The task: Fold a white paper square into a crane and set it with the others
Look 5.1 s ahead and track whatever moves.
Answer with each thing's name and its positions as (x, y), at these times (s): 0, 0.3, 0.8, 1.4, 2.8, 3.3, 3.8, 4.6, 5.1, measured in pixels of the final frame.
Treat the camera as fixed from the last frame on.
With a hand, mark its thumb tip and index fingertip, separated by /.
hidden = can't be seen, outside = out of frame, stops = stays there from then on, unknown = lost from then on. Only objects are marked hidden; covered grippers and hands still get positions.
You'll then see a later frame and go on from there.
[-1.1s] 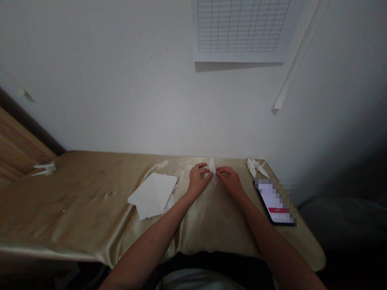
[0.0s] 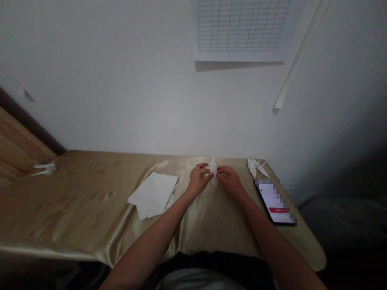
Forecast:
partly folded white paper crane: (214, 172) (215, 173) (215, 173) (215, 173) (215, 178) (214, 182) stops
left hand: (212, 174)/(212, 174) (213, 175)/(213, 175) (213, 174)/(212, 174) (212, 175)/(213, 176) (212, 177)/(212, 179) (213, 181)/(212, 176) (213, 181)/(215, 174) (210, 181)/(208, 180) (214, 185)/(214, 184)
right hand: (217, 174)/(216, 175) (218, 174)/(218, 173) (217, 173)/(217, 173) (215, 174)/(217, 175) (216, 177)/(218, 177) (215, 181)/(216, 180) (216, 180)/(216, 180) (221, 178)/(220, 175) (222, 175)/(230, 172)

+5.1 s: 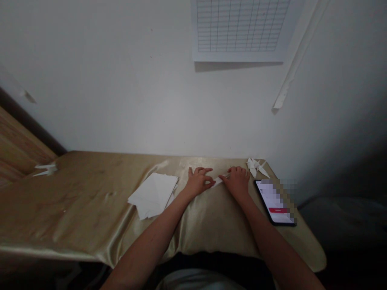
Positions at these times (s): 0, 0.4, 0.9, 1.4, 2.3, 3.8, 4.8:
right hand: (222, 175)/(230, 172) (221, 178)/(223, 179) (221, 178)/(222, 178) (220, 178)/(221, 179) stops

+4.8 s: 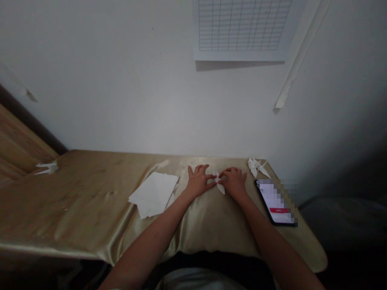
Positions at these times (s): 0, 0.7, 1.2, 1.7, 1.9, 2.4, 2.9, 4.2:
left hand: (216, 184)/(216, 178) (216, 180)/(215, 172) (216, 178)/(214, 170) (215, 180)/(210, 173) (216, 181)/(216, 171) (218, 183)/(218, 176) (217, 180)/(215, 172) (222, 187)/(219, 175)

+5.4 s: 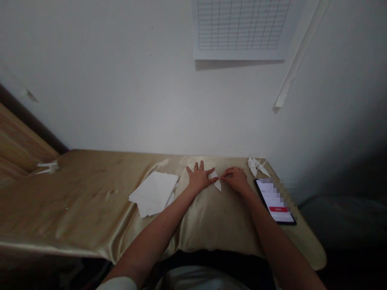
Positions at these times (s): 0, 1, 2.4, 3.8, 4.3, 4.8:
left hand: (218, 177)/(214, 168) (222, 192)/(215, 168) (214, 181)/(215, 171) (212, 178)/(214, 170) (212, 185)/(214, 176) (211, 188)/(213, 180)
right hand: (222, 177)/(223, 177) (225, 175)/(225, 174) (218, 180)/(216, 176) (218, 175)/(218, 167) (220, 181)/(215, 181) (218, 180)/(216, 182)

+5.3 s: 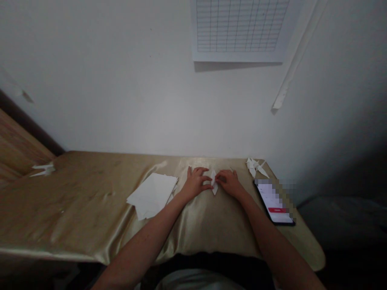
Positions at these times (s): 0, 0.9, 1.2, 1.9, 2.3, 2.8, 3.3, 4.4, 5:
left hand: (212, 188)/(212, 181) (212, 180)/(211, 182) (212, 180)/(211, 181) (212, 179)/(211, 179) (211, 179)/(210, 173) (213, 180)/(211, 179) (212, 179)/(212, 178) (213, 180)/(213, 170) (213, 179)/(212, 173)
right hand: (218, 180)/(215, 180) (218, 179)/(216, 180) (217, 178)/(218, 178) (217, 178)/(218, 178) (217, 177)/(218, 178) (216, 178)/(217, 177) (216, 178)/(216, 176) (216, 178)/(215, 170) (218, 177)/(218, 175)

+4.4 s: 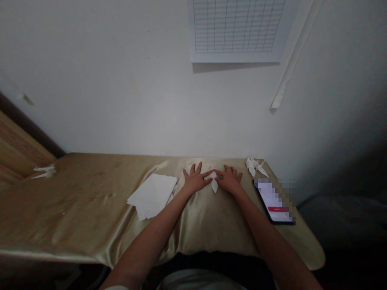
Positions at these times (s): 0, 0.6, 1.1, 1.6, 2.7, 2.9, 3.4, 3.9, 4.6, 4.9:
right hand: (216, 178)/(215, 170) (218, 177)/(218, 175) (218, 178)/(217, 176) (218, 178)/(216, 177) (217, 178)/(216, 175) (217, 176)/(218, 176) (216, 180)/(215, 181) (216, 180)/(215, 181) stops

